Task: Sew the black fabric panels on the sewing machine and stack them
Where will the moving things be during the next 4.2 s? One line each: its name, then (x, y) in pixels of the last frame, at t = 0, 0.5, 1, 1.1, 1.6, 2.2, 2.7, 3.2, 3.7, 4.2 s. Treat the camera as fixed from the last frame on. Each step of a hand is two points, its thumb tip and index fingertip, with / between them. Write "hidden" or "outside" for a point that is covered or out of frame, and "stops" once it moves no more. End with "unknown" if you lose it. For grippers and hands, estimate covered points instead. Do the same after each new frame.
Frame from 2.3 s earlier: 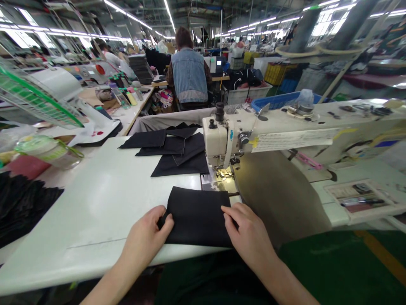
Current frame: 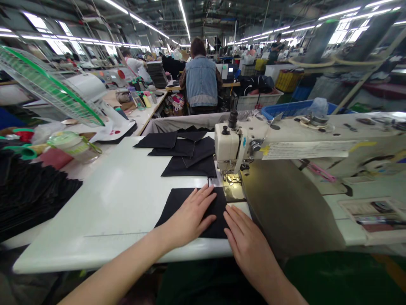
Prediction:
black fabric panel: (192, 212) (197, 197) (198, 195) (198, 195) (197, 192) (196, 176) stops
left hand: (211, 215)/(217, 196) (219, 203)/(226, 184) (219, 201)/(224, 183) (219, 201)/(224, 184) (221, 223)/(232, 212) (217, 191)/(226, 185) (218, 186)/(225, 181) (218, 186)/(224, 177) (217, 188)/(225, 182) (217, 189)/(225, 181)
right hand: (229, 228)/(222, 212) (231, 213)/(223, 202) (231, 211)/(223, 200) (230, 210)/(224, 200) (233, 226)/(227, 210) (225, 206)/(222, 194) stops

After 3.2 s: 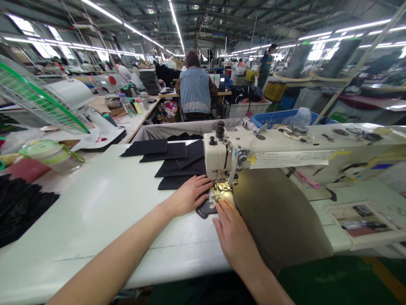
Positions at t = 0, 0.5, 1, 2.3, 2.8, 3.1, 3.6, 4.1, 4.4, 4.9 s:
black fabric panel: (184, 183) (184, 184) (184, 184) (184, 182) (177, 183) (176, 174) (185, 216) (187, 210) (188, 209) (190, 206)
left hand: (209, 195)/(215, 186) (208, 198)/(216, 191) (209, 199)/(216, 190) (209, 198)/(216, 188) (195, 193)/(202, 182) (172, 170)/(178, 167) (181, 221)/(188, 212) (212, 214)/(218, 196) (212, 212)/(218, 195) (212, 210)/(219, 194)
right hand: (216, 218)/(213, 204) (216, 218)/(214, 204) (216, 218)/(214, 204) (217, 218)/(214, 204) (218, 222)/(213, 207) (217, 224)/(214, 209) (209, 231)/(205, 214) (215, 225)/(211, 210) stops

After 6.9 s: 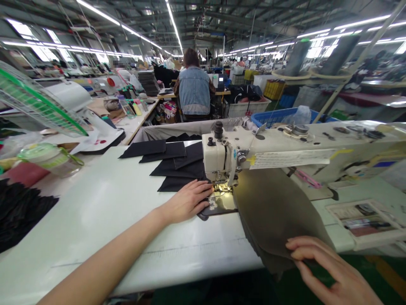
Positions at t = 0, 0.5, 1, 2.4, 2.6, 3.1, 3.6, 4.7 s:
black fabric panel: (184, 184) (183, 183) (171, 175) stops
black fabric panel: (279, 212) (283, 206) (264, 221) (196, 230) (196, 229) (199, 231) (189, 214) (188, 208)
left hand: (209, 202)/(216, 192) (209, 197)/(216, 190) (203, 193)/(205, 178) (177, 217)/(173, 223) (178, 217)/(173, 222) (183, 216)/(188, 201) (210, 218)/(217, 201) (209, 239)/(225, 227)
right hand: (300, 260)/(296, 259) (315, 254)/(304, 238) (261, 271)/(246, 258) (229, 229)/(219, 222) (230, 229)/(220, 222) (228, 231)/(220, 226) (219, 222)/(216, 210) (221, 243)/(219, 224)

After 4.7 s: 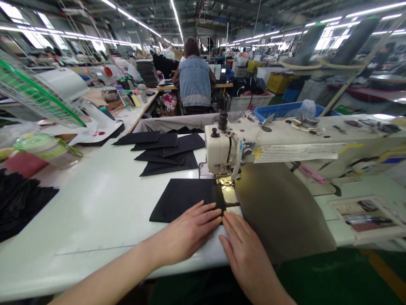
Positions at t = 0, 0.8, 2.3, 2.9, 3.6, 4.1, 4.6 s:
black fabric panel: (188, 201) (186, 175) (183, 183) (188, 213) (190, 203) (191, 203) (190, 200)
left hand: (210, 232)/(226, 220) (209, 193)/(218, 187) (164, 167)/(158, 145) (207, 213)/(214, 197) (211, 210)/(218, 192) (210, 228)/(227, 217) (217, 238)/(229, 224)
right hand: (222, 236)/(220, 218) (215, 207)/(214, 194) (219, 219)/(217, 207) (215, 220)/(211, 208) (216, 216)/(214, 203) (251, 250)/(248, 238) (300, 272)/(276, 257)

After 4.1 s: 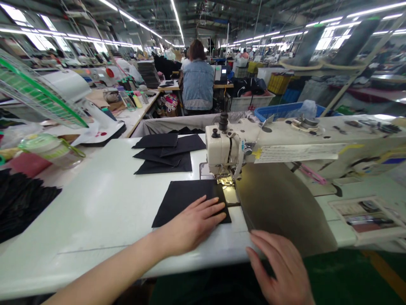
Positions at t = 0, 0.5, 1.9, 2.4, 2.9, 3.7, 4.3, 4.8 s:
black fabric panel: (192, 202) (191, 199) (187, 172) (184, 167) (177, 162) stops
black fabric panel: (282, 207) (282, 207) hidden hidden (232, 228) (198, 220) stops
left hand: (211, 227)/(228, 217) (217, 237)/(230, 224) (211, 197)/(218, 183) (208, 187)/(212, 177) (189, 255)/(208, 249) (178, 208)/(174, 216) (175, 206)/(170, 214) (169, 205)/(166, 214)
right hand: (251, 249)/(249, 237) (300, 271)/(276, 256) unknown

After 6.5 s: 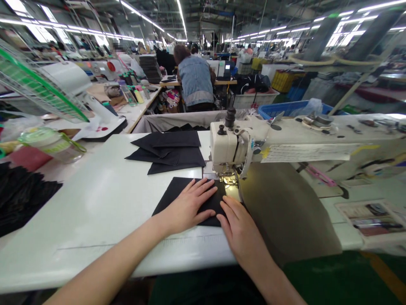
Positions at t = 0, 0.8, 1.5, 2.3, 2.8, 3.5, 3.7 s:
black fabric panel: (192, 202) (191, 187) (187, 173) (186, 171) (182, 175) (167, 172) (187, 189)
left hand: (214, 213)/(219, 188) (214, 222)/(226, 207) (214, 191)/(221, 182) (212, 190)/(219, 180) (205, 188)/(208, 174) (154, 175)/(158, 162) (164, 183)/(167, 170)
right hand: (221, 215)/(218, 202) (224, 219)/(223, 207) (221, 213)/(221, 200) (221, 211)/(221, 200) (225, 218)/(223, 205) (224, 220)/(222, 209) (228, 219)/(223, 207)

